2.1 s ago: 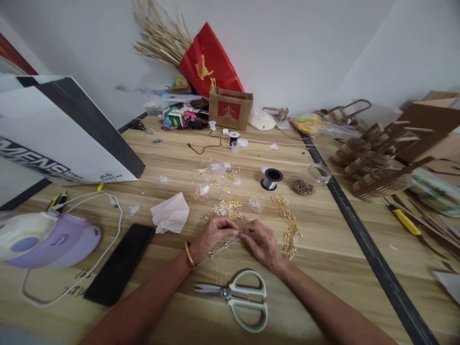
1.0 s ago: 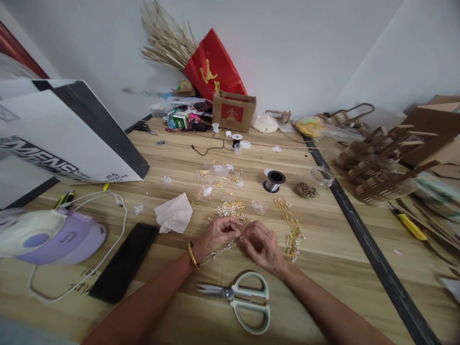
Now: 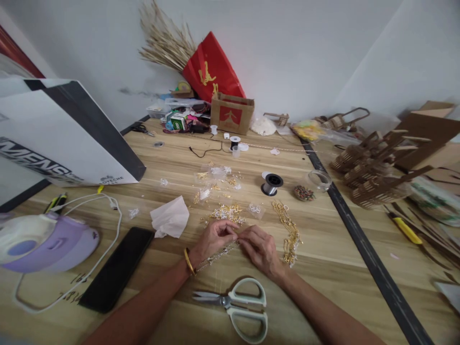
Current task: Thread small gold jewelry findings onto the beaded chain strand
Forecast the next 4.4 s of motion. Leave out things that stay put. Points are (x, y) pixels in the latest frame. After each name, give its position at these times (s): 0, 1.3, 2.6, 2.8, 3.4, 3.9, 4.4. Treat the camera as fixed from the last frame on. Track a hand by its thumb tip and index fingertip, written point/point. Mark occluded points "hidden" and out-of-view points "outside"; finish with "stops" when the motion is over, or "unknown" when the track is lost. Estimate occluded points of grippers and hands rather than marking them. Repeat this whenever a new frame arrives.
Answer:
left hand: (241, 238)/(239, 230) (239, 238)/(240, 231) (239, 211)/(238, 216) (238, 210)/(237, 215) (238, 217)/(236, 218) (241, 232)/(239, 231) (241, 234)/(241, 231)
right hand: (241, 240)/(235, 239) (242, 240)/(236, 237) (249, 234)/(246, 237) stops

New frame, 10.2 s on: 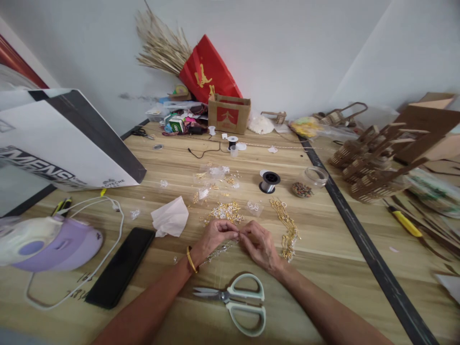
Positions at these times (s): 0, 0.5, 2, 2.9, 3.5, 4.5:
left hand: (241, 237)/(239, 234) (238, 232)/(238, 231) (240, 233)/(240, 235) (239, 233)/(239, 232) (239, 235)/(239, 233) (229, 217)/(237, 219)

